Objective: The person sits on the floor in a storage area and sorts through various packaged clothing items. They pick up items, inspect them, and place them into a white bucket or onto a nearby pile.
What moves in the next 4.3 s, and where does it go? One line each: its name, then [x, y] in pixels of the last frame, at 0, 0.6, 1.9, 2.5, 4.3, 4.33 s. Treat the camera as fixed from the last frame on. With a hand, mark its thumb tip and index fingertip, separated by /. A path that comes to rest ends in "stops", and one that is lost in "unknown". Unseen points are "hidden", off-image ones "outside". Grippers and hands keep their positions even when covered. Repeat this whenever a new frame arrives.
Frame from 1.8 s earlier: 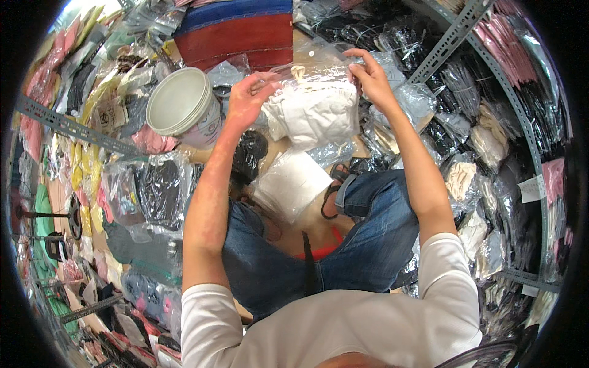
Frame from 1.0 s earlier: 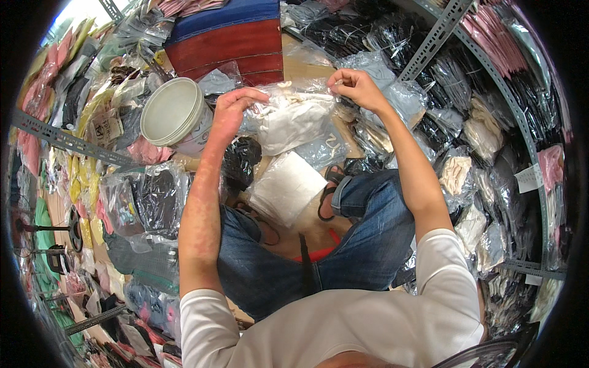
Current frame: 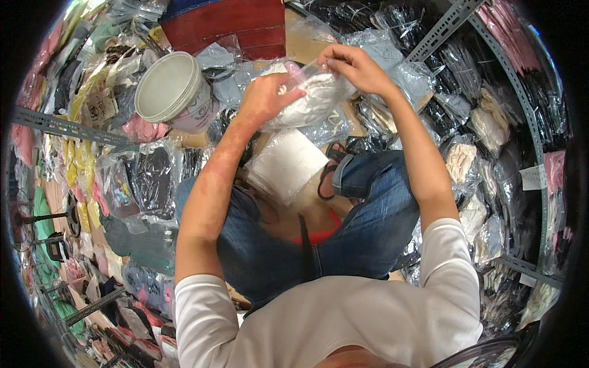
white drawstring garment in clear plastic bag: [311, 98] [318, 94] [267, 170] [277, 165] stops
cream-white folded garment with clear plastic bag: [274, 73] [274, 73] [274, 73] [274, 73] [263, 55] [258, 56]
left hand: [304, 95]/[291, 86] [288, 114]/[288, 100] [224, 110]/[216, 99] [230, 105]/[221, 95] [222, 63]/[233, 69] [221, 63]/[230, 67]
right hand: [329, 64]/[323, 65] [339, 58]/[340, 57] [268, 132]/[267, 124] [310, 144]/[321, 139] [284, 62]/[279, 55] [281, 61]/[276, 54]

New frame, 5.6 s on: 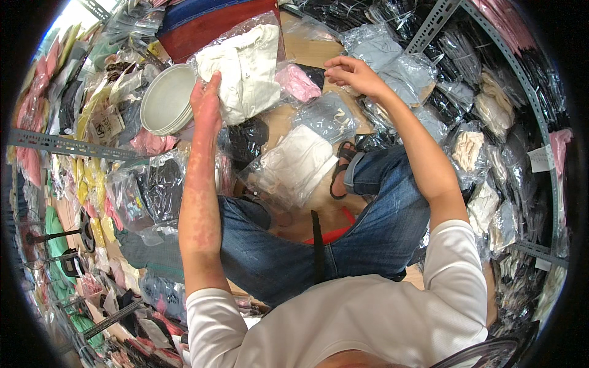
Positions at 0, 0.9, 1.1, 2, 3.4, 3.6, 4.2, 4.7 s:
cream-white folded garment with clear plastic bag: [239, 74] [271, 84] [273, 85] [280, 89] [282, 90] stops
left hand: [219, 73]/[217, 68] [243, 75]/[244, 71] [244, 75]/[247, 72] [251, 78]/[254, 74] stops
right hand: [331, 72]/[327, 68] [321, 76]/[317, 68] [321, 76]/[317, 69] [318, 79]/[315, 74] stops

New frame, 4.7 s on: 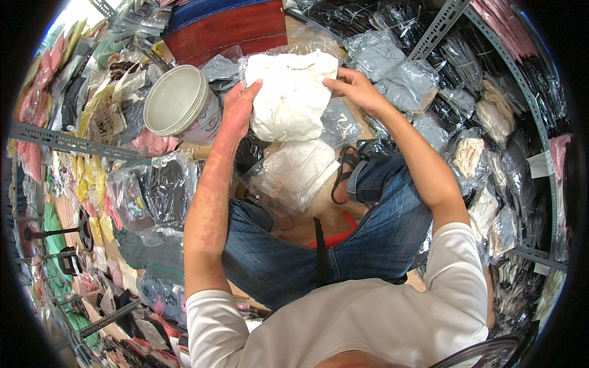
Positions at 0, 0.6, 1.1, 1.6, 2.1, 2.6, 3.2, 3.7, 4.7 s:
cream-white folded garment with clear plastic bag: [289, 96] [289, 95] [293, 93] [303, 89] [291, 88] [296, 94] [295, 96] [293, 95] [219, 75]
left hand: [261, 82]/[264, 79] [259, 83]/[263, 80] [255, 81]/[264, 80] [292, 95]/[280, 78] [286, 90]/[273, 79] [292, 94]/[282, 82] [293, 94]/[283, 83] [289, 93]/[279, 82] [210, 77]/[198, 84]
right hand: [326, 82]/[321, 80] [325, 82]/[320, 77] [316, 82]/[311, 81] [324, 74]/[317, 75] [335, 64]/[341, 54] [316, 92]/[311, 84] [316, 91]/[315, 83] [316, 99]/[319, 95] [327, 91]/[327, 88]

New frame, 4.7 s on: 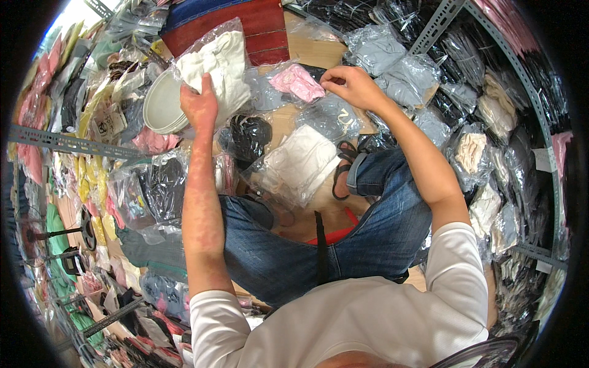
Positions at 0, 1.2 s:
cream-white folded garment with clear plastic bag: [217, 72] [265, 126]
left hand: [208, 74]/[196, 82] [248, 121]/[249, 114]
right hand: [326, 86]/[326, 82] [325, 125]/[319, 113]

